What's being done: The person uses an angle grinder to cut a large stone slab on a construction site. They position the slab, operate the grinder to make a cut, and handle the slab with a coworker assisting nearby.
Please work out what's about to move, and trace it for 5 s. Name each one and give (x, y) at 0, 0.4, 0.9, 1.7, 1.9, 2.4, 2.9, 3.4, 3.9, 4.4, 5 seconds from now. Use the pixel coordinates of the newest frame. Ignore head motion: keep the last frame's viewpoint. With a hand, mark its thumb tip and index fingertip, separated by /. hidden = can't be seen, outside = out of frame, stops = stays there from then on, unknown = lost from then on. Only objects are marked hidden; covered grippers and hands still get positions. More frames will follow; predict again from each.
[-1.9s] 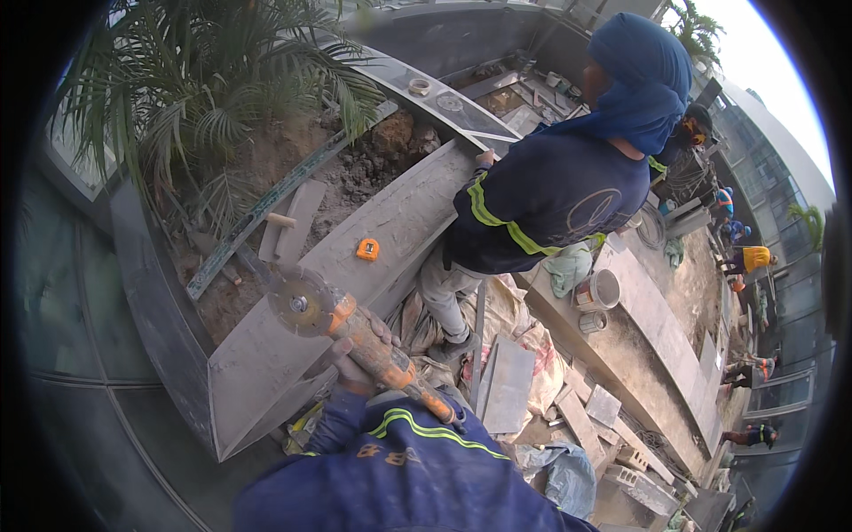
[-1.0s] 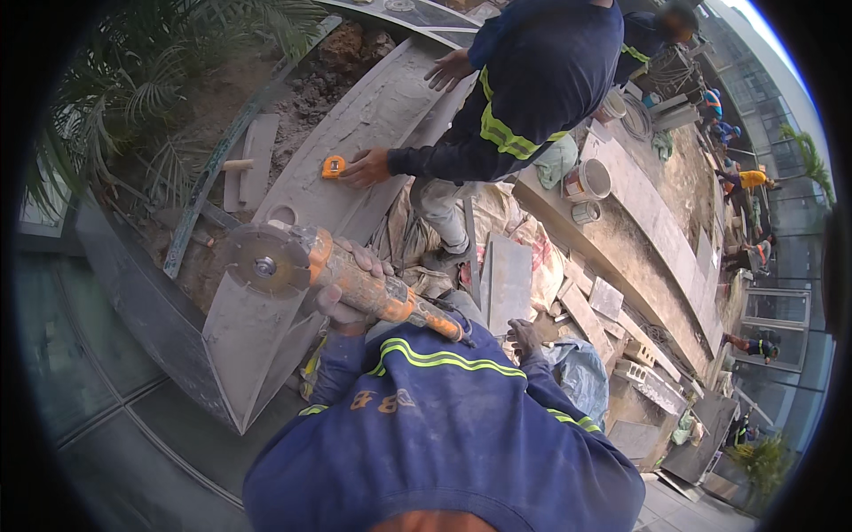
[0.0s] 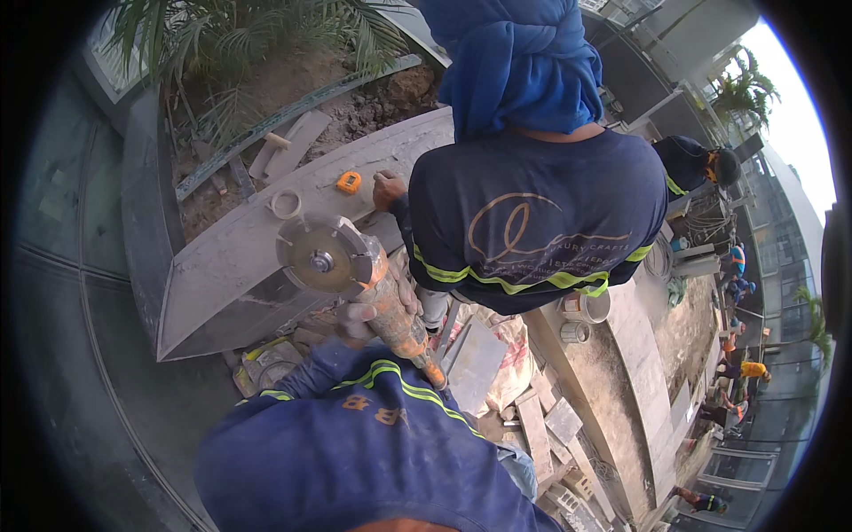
orange angle grinder: (375, 295) (311, 314) (269, 375) (308, 384) (298, 378) (300, 317) (354, 222) (395, 187) (406, 207) (417, 203) (460, 215)
left hand: (368, 313)/(394, 274) (305, 334)/(320, 291) (257, 395)/(251, 365) (289, 401)/(283, 378) (281, 398)/(274, 369) (280, 327)/(283, 283) (322, 208)/(329, 178) (364, 188)/(375, 152) (376, 202)/(389, 170) (393, 191)/(402, 165) (440, 201)/(449, 194)
right hand: (463, 414)/(458, 414) (491, 407)/(487, 410) (459, 373)/(459, 381) (458, 371)/(453, 370) (448, 361)/(447, 361) (481, 336)/(477, 341) (473, 447)/(473, 447) (484, 425)/(479, 426) (555, 357)/(549, 359) (562, 276)/(554, 275) (516, 266)/(514, 253)

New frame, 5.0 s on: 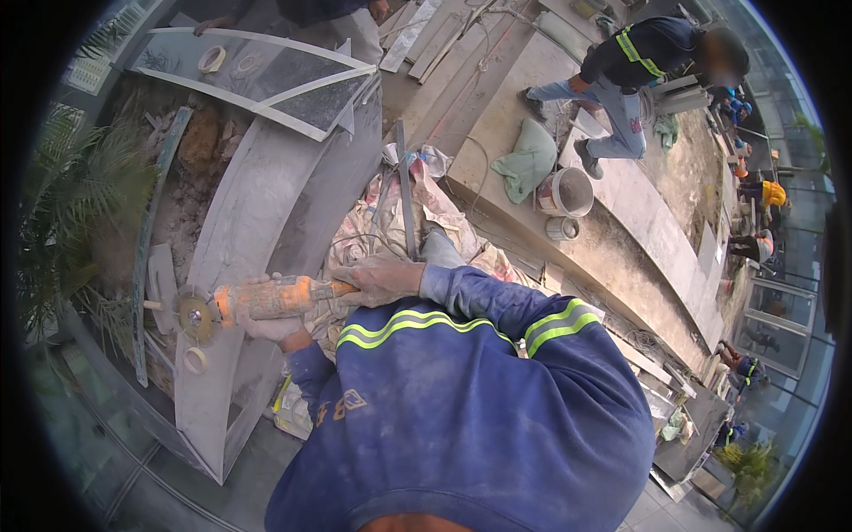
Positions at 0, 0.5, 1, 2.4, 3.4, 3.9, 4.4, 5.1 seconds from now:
orange angle grinder: (264, 299) (288, 282) (372, 164) (289, 119) (287, 120) (288, 117) stops
left hand: (240, 303)/(253, 278) (272, 293)/(267, 265) (370, 158)/(354, 152) (269, 113)/(265, 121) (267, 119)/(264, 128) (270, 114)/(266, 124) stops
right hand: (346, 303)/(347, 280) (366, 254)/(359, 233) (437, 153)/(421, 138) (344, 129)/(332, 113) (343, 127)/(331, 116) (342, 123)/(329, 116) stops

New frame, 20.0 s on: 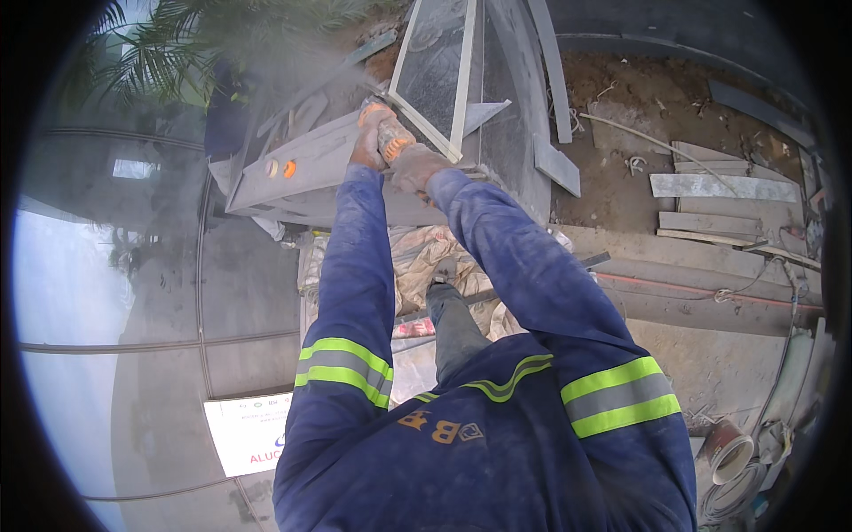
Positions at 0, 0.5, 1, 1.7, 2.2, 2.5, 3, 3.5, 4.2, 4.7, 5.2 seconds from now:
right hand: (395, 187)/(403, 180) (400, 186)/(408, 173) (400, 194)/(411, 180) (401, 199)/(416, 189) (400, 197)/(413, 186) (407, 198)/(420, 187) (400, 195)/(409, 186) (405, 194)/(414, 188) stops

